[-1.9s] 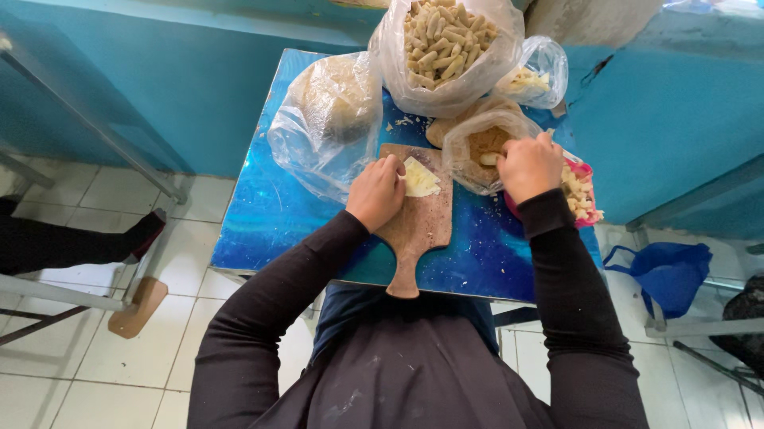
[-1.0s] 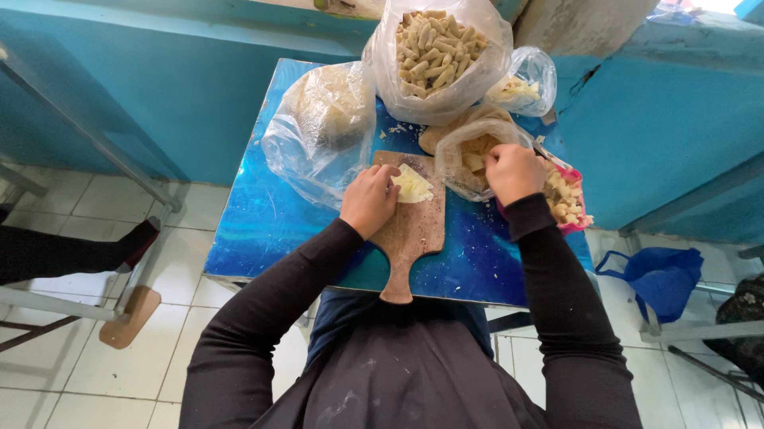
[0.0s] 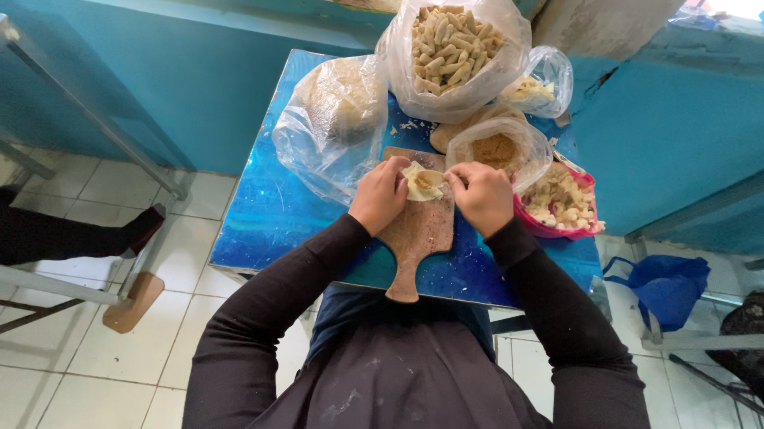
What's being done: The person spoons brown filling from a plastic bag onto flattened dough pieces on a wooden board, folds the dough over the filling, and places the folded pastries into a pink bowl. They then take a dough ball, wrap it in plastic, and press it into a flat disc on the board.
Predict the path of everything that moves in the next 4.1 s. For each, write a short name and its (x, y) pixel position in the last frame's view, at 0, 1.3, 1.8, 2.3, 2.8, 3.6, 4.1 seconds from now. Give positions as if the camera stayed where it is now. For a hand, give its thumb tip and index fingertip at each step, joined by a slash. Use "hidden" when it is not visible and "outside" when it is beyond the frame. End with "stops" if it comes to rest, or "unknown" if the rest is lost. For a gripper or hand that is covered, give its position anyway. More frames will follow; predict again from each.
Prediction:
small white plastic spoon: (442, 179) (505, 163) stops
left hand: (404, 180)/(407, 163) (408, 188)/(417, 164) (408, 190)/(413, 186) (410, 198)/(409, 189) (414, 202)/(409, 188) (408, 183)/(410, 182) (409, 173)/(409, 171)
right hand: (447, 175)/(450, 175) (431, 190)/(437, 190) (433, 181)/(431, 172) (423, 185)/(424, 185) (427, 186)/(429, 184) (427, 185)/(422, 183) (424, 176)/(424, 171)

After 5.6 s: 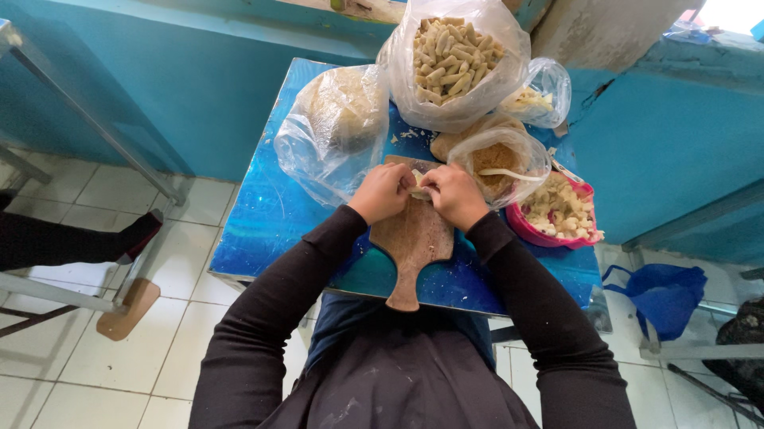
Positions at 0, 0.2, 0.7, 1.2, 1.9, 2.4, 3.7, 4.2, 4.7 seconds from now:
small white plastic spoon: (505, 173) (505, 173) (505, 173) (505, 173) (505, 173) (505, 173) (509, 160) (512, 146) (516, 156)
small triangular dough wrapper: (419, 181) (419, 182) (420, 181) (421, 178) (416, 172) (416, 165) hidden hidden hidden
small triangular dough wrapper: hidden hidden hidden (418, 190) (418, 190) (418, 190) (426, 160) (433, 155) (426, 162)
left hand: (410, 184)/(413, 181) (410, 186)/(412, 182) (410, 178)/(414, 181) (411, 177)/(413, 176) (413, 172)/(412, 169) (413, 170)/(413, 162) (413, 158)/(413, 155) (418, 151)/(417, 149) (408, 160)/(400, 162)
right hand: (426, 189)/(423, 186) (425, 189)/(423, 186) (422, 184)/(423, 182) (426, 178)/(426, 177) (425, 175)/(414, 170) (427, 166)/(425, 152) (524, 166)/(529, 153) (517, 141)/(519, 138) (530, 142)/(532, 146)

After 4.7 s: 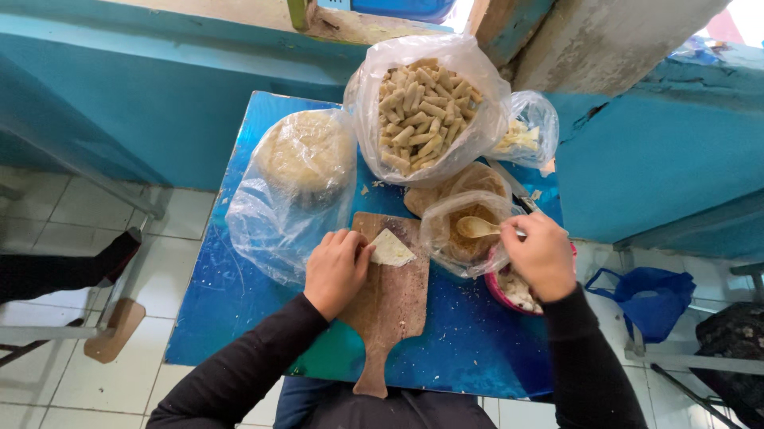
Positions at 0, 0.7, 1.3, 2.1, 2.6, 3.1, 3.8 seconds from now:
small white plastic spoon: (492, 229) (403, 259) (471, 241) stops
small triangular dough wrapper: (390, 249) (380, 250) (380, 255) (379, 254) (375, 254) stops
left hand: (370, 246)/(362, 247) (363, 258)/(355, 254) (365, 258)/(365, 247) (367, 260)/(371, 245) (369, 265)/(371, 262) (371, 269)/(372, 260) (375, 263)/(372, 255)
right hand: (505, 224)/(508, 225) (417, 279)/(399, 258) (458, 253)/(464, 220) (393, 260)/(395, 243) (390, 263)/(383, 248) (395, 269)/(385, 261) (392, 264)/(387, 259)

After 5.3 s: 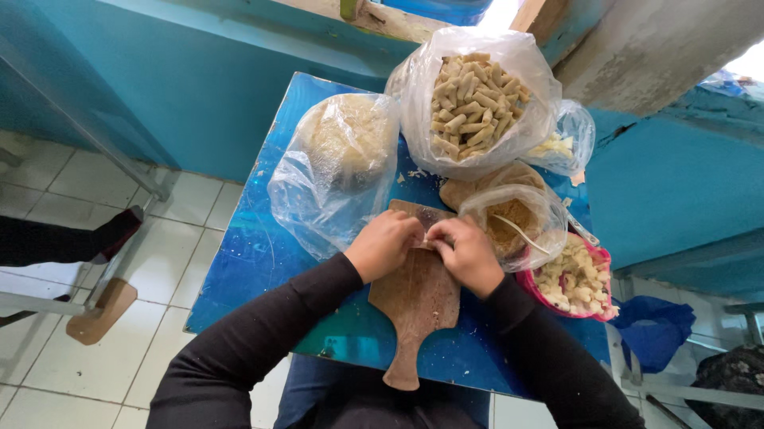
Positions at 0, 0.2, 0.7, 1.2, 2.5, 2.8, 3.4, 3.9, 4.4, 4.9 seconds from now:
small triangular dough wrapper: (424, 241) (422, 242) (423, 237) (424, 223) (429, 323) (453, 337) (475, 346) (466, 334) (464, 297) hidden
left hand: (412, 240)/(417, 237) (415, 246)/(414, 242) (414, 240)/(414, 233) (409, 227)/(422, 215) (435, 320)/(430, 306) (450, 340)/(451, 324) (474, 352)/(479, 325) (466, 343)/(471, 313) (459, 302)/(463, 282) (443, 167)/(463, 119)
right hand: (432, 241)/(431, 237) (431, 247)/(430, 242) (431, 240)/(432, 234) (437, 234)/(428, 221) (577, 341)/(591, 313) (585, 333)/(592, 325) (541, 376)/(544, 341) (509, 378)/(486, 357) (506, 353)/(499, 338) (501, 351)/(501, 326)

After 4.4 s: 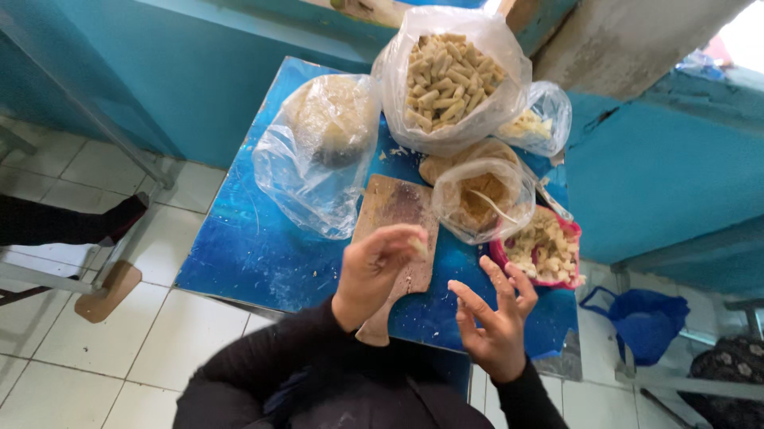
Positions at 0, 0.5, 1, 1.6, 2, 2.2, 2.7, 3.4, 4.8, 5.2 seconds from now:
clear plastic bag of round dough: (322, 141) (322, 141) (322, 141) (312, 150) (310, 168) (315, 173) (328, 167) (345, 223) (369, 213) (366, 211)
left hand: (413, 251)/(417, 232) (405, 130)/(418, 83) (313, 199)/(292, 153) (334, 152)/(332, 143) (273, 192)/(271, 173) (250, 215)/(249, 195) (289, 191)/(285, 185) (297, 236)/(295, 205) (323, 164)/(326, 175) (312, 151)/(313, 160)
right hand: (461, 303)/(451, 285) (459, 303)/(458, 278) (417, 319)/(427, 276) (377, 260)/(369, 244) (332, 208)/(338, 203) (321, 202)/(300, 169) (331, 170)/(327, 159) (352, 247)/(344, 214) (393, 238)/(385, 225) (376, 250)/(369, 218)

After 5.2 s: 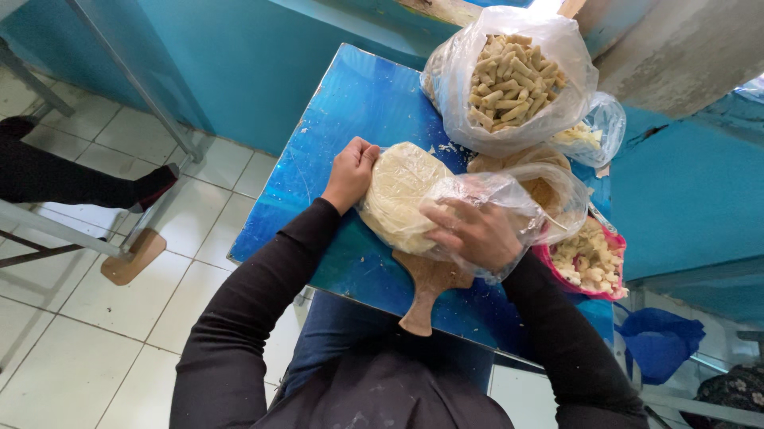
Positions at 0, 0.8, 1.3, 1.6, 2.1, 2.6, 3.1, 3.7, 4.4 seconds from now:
clear plastic bag of round dough: (420, 204) (420, 209) (421, 212) (423, 213) (417, 223) (419, 219) (416, 225) (414, 225) (419, 227)
left hand: (380, 139)/(377, 148) (366, 126)/(392, 147) (373, 148)/(396, 154) (388, 155)/(397, 146) (389, 156)/(406, 164) (382, 151)/(401, 158) (387, 157)/(405, 158) (387, 157)/(406, 159) (399, 168)/(419, 169)
right hand: (431, 243)/(428, 211) (452, 222)/(448, 205) (462, 214)/(462, 199) (455, 209)/(447, 196) (438, 218)/(427, 209) (438, 236)/(440, 191) (436, 244)/(436, 217) (443, 251)/(418, 232) (454, 251)/(433, 229)

